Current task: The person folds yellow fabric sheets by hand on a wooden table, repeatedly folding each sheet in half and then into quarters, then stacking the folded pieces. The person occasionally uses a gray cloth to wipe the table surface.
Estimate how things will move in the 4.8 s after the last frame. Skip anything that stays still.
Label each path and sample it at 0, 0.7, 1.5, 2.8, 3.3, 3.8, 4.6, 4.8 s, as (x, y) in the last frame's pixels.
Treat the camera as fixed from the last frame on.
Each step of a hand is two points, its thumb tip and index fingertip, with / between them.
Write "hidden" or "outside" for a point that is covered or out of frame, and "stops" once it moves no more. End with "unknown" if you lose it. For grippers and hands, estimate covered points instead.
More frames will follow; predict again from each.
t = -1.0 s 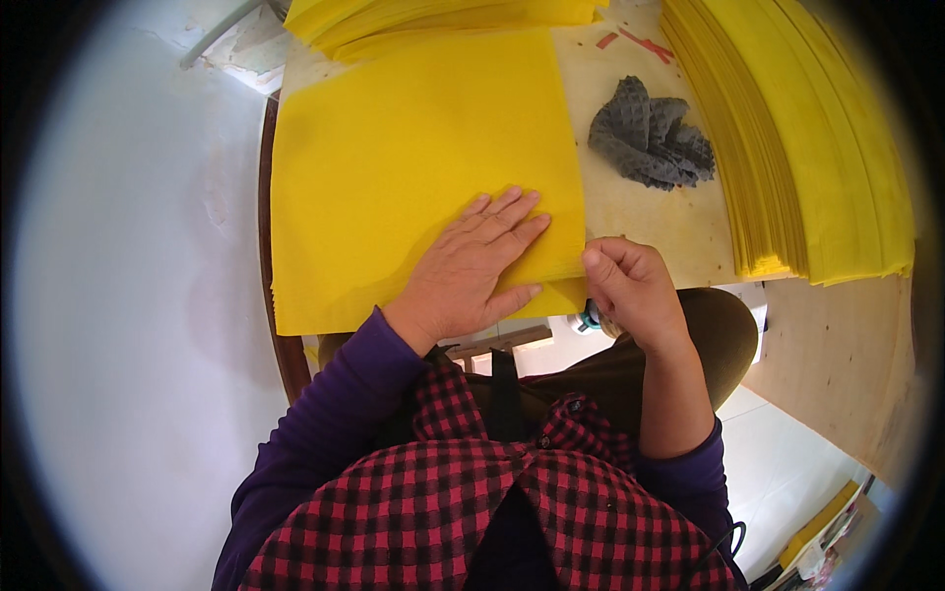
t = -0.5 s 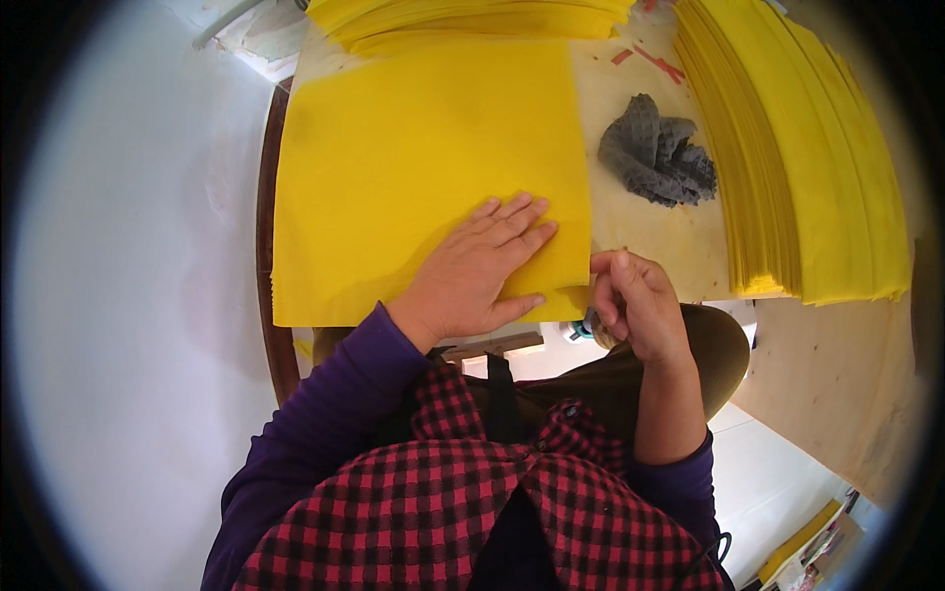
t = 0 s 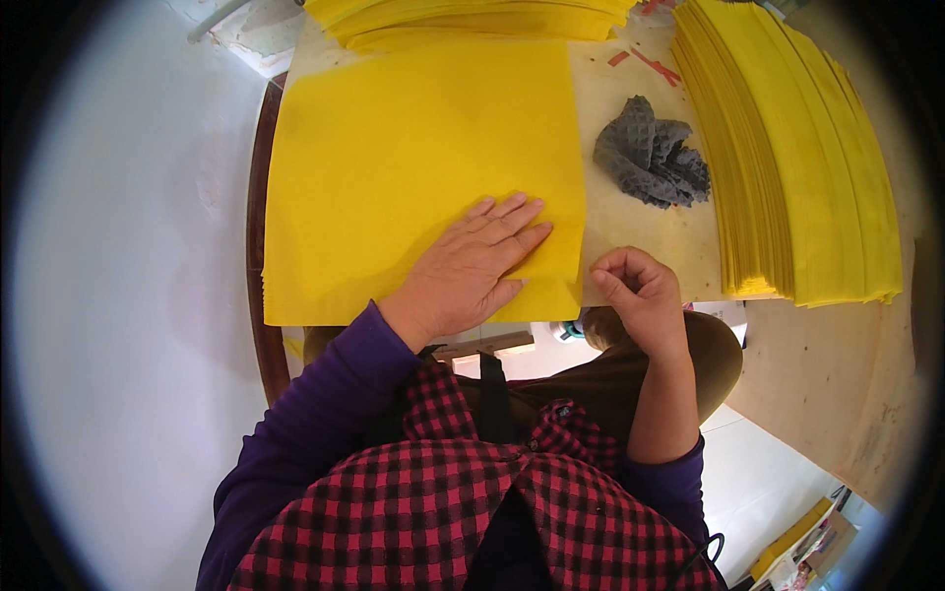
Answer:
right hand: (596, 268)/(597, 275) (629, 174)/(633, 174) (580, 300)/(580, 269) (573, 282)/(575, 268) (612, 229)/(621, 226) (637, 176)/(636, 169) (571, 283)/(575, 268) (571, 277)/(574, 267)

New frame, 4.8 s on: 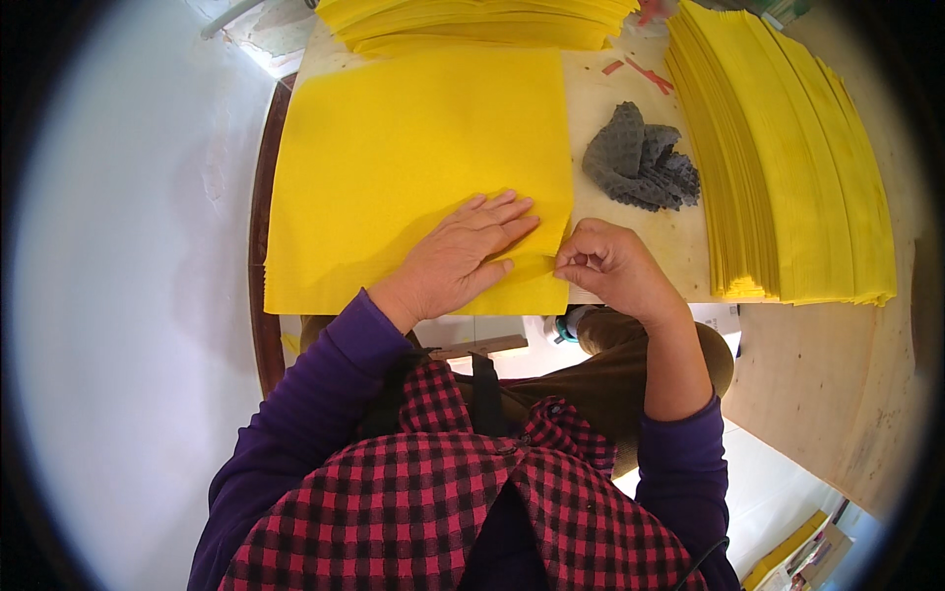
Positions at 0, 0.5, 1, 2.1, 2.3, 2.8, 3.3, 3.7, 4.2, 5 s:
left hand: (506, 265)/(534, 216) (511, 292)/(536, 216) (503, 265)/(525, 213) (503, 263)/(531, 217) (505, 265)/(531, 218) (517, 298)/(535, 218) (497, 290)/(536, 219) (493, 285)/(537, 214) (497, 279)/(538, 205) (293, 280)/(305, 246)
right hand: (560, 276)/(564, 266) (554, 261)/(564, 253) (607, 227)/(610, 219) (563, 297)/(564, 273) (560, 286)/(566, 275) (559, 276)/(569, 264) (574, 266)/(579, 247) (572, 268)/(562, 203) (569, 260)/(547, 246) (580, 254)/(553, 242)

